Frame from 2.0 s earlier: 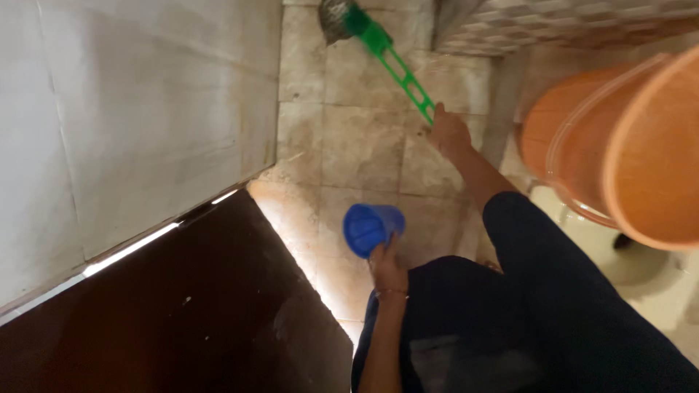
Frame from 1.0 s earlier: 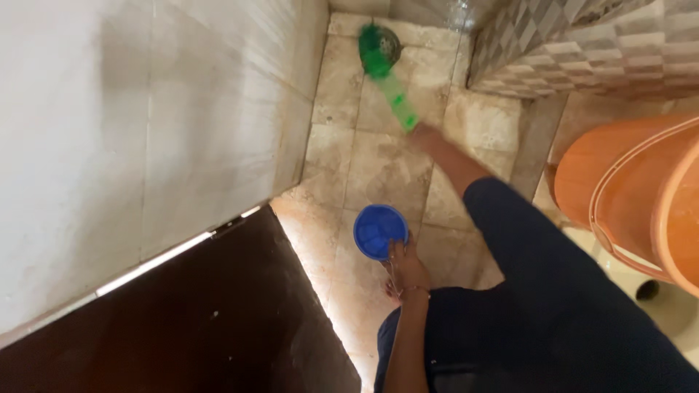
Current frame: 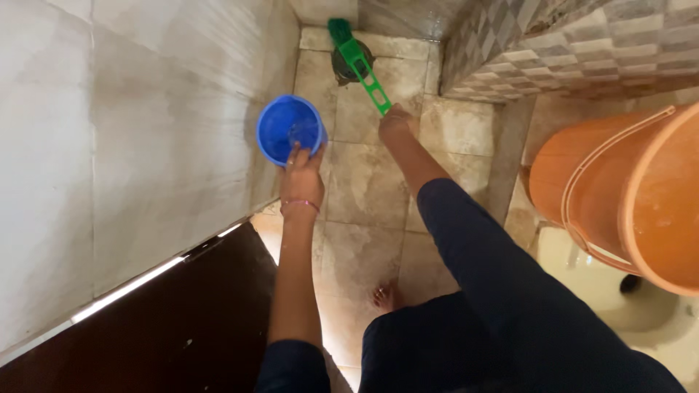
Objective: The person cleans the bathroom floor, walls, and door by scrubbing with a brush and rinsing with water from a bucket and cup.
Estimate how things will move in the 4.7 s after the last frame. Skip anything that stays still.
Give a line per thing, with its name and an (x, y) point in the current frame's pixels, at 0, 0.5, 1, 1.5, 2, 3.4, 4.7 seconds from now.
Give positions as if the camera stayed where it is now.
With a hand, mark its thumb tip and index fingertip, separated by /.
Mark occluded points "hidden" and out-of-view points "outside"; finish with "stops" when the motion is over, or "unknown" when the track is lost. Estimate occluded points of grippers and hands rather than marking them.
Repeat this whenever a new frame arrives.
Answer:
green scrub brush: (359, 66) (403, 120) (443, 193) (423, 254) (435, 289) (436, 254) outside
blue plastic mug: (291, 131) (311, 181) (388, 270) (454, 329) (463, 354) (602, 172) outside
left hand: (310, 168)/(322, 144) (330, 217)/(342, 195) (433, 283)/(414, 260) (490, 320)/(472, 317) (493, 352)/(481, 352) (468, 328)/(454, 321) outside
right hand: (381, 123)/(388, 117) (430, 181)/(437, 173) (462, 258)/(469, 256) outside/(494, 339) (485, 389)/(470, 388) (597, 208)/(582, 197) outside

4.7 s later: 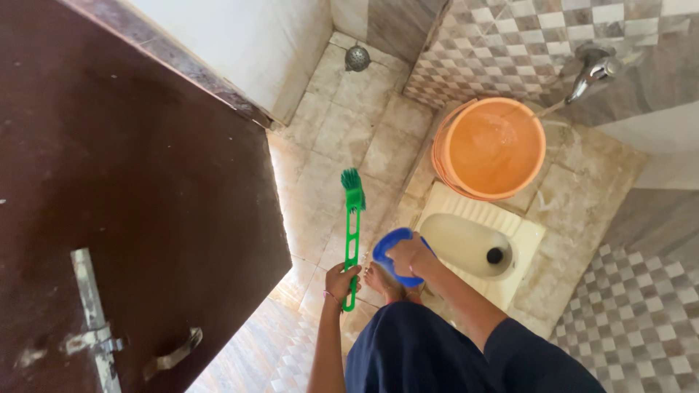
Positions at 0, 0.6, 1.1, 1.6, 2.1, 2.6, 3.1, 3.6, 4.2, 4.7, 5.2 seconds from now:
green scrub brush: (353, 231) (366, 239) (374, 215) (378, 215) (367, 222) (349, 241) (343, 246) (350, 241) (367, 220) (386, 224) (379, 208)
blue plastic mug: (402, 255) (420, 251) (460, 211) (485, 171) (498, 174) (446, 181) (439, 181) (471, 209) (489, 200) (471, 242) (441, 293)
orange plastic bucket: (490, 148) (490, 148) (490, 148) (490, 148) (497, 148) (439, 188) (437, 195) (453, 207) (450, 180) (454, 207) (421, 250)
left hand: (359, 267)/(358, 268) (373, 268)/(373, 270) (382, 255)/(379, 253) (381, 254)/(378, 249) (372, 258)/(368, 254) (359, 281)/(355, 278) (355, 281)/(352, 279) (358, 281)/(355, 279) (371, 261)/(366, 259) (383, 263)/(381, 261) (364, 248)/(365, 249)
right hand: (396, 267)/(390, 258) (419, 233)/(414, 227) (478, 226)/(463, 212) (450, 199)/(463, 182) (478, 187)/(477, 174) (449, 196)/(449, 198) (434, 196)/(435, 196) (457, 220)/(450, 217) (481, 201)/(481, 195) (455, 239)/(456, 228) (435, 289)/(433, 277)

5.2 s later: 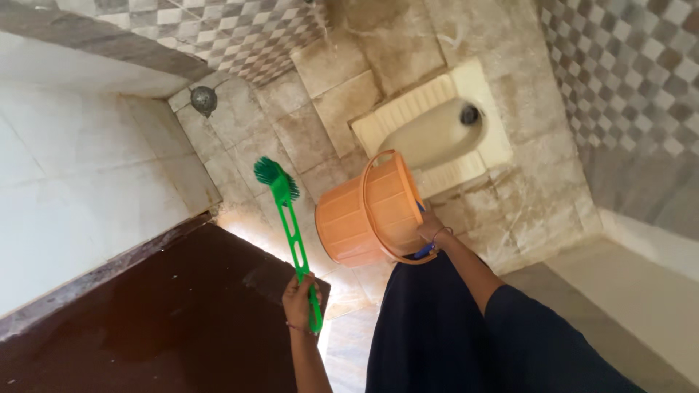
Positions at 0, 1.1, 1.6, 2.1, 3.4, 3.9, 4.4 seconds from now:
green scrub brush: (292, 235) (302, 220) (270, 245) (294, 232) (310, 222) stops
blue plastic mug: (423, 224) (458, 241) (452, 221) (363, 92) (362, 85) stops
orange plastic bucket: (371, 213) (395, 221) (377, 212) (349, 70) (361, 50) stops
left hand: (310, 276)/(313, 276) (315, 263)/(317, 264) (290, 282)/(293, 281) (319, 264)/(320, 264) (338, 255)/(336, 250) (338, 251)/(337, 248) (339, 248)/(339, 245)
right hand: (416, 226)/(407, 216) (443, 220)/(433, 212) (438, 211)/(430, 206) (362, 120)/(360, 121) outside unknown

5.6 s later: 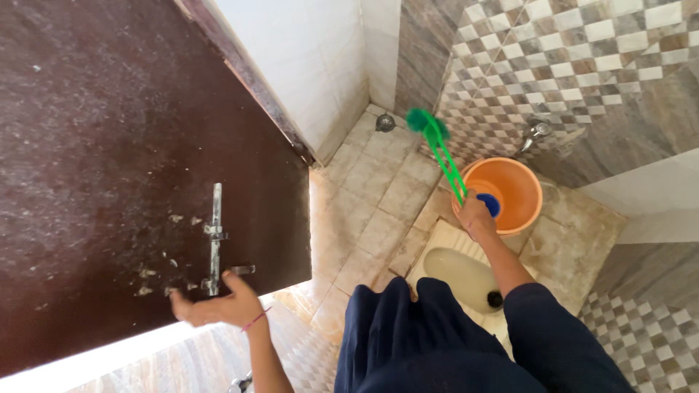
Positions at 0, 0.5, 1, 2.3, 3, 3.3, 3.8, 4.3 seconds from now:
green scrub brush: (443, 159) (461, 172) (456, 166) outside outside outside outside outside
dark brown door: (137, 175) (123, 180) (123, 186) (39, 108) stops
left hand: (226, 268)/(179, 287) (177, 283)/(110, 312) (212, 249)/(179, 252) (383, 158)/(374, 121) (348, 129)/(341, 114) (348, 131)/(342, 116) (337, 142)/(331, 127) (342, 145)/(338, 131)
right hand: (461, 200)/(468, 198) (476, 204)/(475, 202) (466, 206)/(465, 203) (416, 49)/(438, 24) outside outside outside outside

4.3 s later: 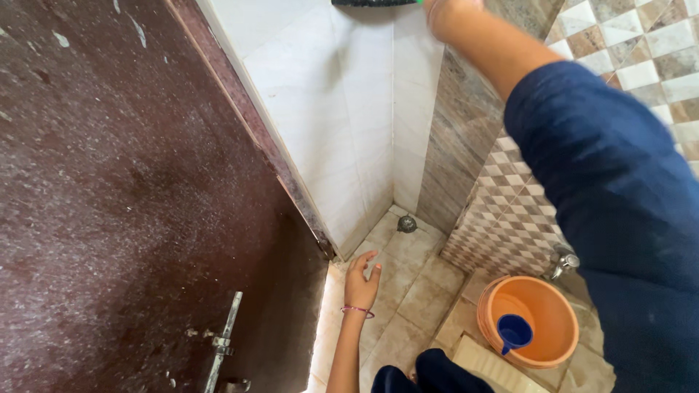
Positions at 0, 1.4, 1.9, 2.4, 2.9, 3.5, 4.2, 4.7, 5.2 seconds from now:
green scrub brush: (419, 2) (411, 48) (488, 33) (491, 2) outside outside hidden hidden (418, 10)
left hand: (377, 266)/(374, 251) (389, 279)/(386, 264) (341, 299)/(335, 286) (345, 290)/(341, 277) (345, 287)/(340, 273) (353, 284)/(348, 271) (341, 302)/(334, 288) (343, 294)/(338, 281) (359, 297)/(353, 282)
right hand: (447, 35)/(444, 23) (460, 104)/(457, 94) (521, 96)/(524, 74) (508, 24)/(512, 13) (469, 22)/(469, 7) (447, 38)/(448, 22) (436, 32)/(429, 9) (446, 35)/(439, 14) (459, 44)/(450, 23)

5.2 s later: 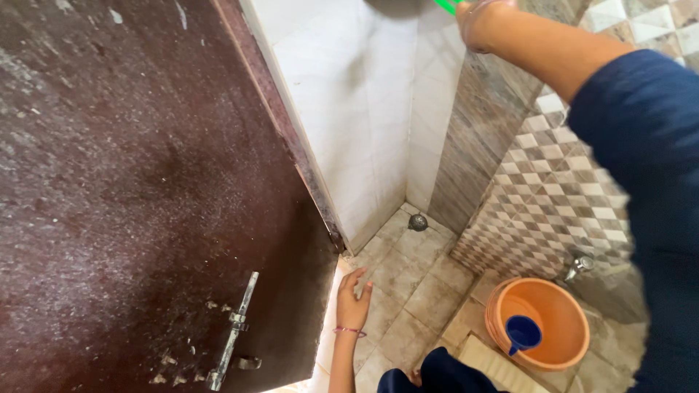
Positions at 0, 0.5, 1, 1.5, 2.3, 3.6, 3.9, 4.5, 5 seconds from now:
green scrub brush: (447, 5) (482, 71) (425, 236) (436, 281) (422, 287) (409, 280) (398, 285) (395, 294) (407, 284)
blue plastic mug: (523, 333) (523, 333) (523, 333) (523, 333) (523, 333) (524, 334) (527, 334) (564, 291) (561, 294)
left hand: (372, 284)/(367, 270) (390, 285)/(387, 270) (441, 292)/(441, 292) (441, 310)/(441, 309) (427, 314)/(425, 312) (415, 305)/(411, 302) (405, 310)/(401, 307) (403, 317)/(400, 315) (410, 309)/(410, 309)
right hand: (485, 40)/(478, 19) (511, 148)/(518, 113) (442, 311)/(457, 289) (542, 291)/(566, 288) (576, 286)/(572, 280) (499, 327)/(515, 334) (500, 322)/(512, 331) (545, 289)/(551, 295) (550, 294)/(558, 288)

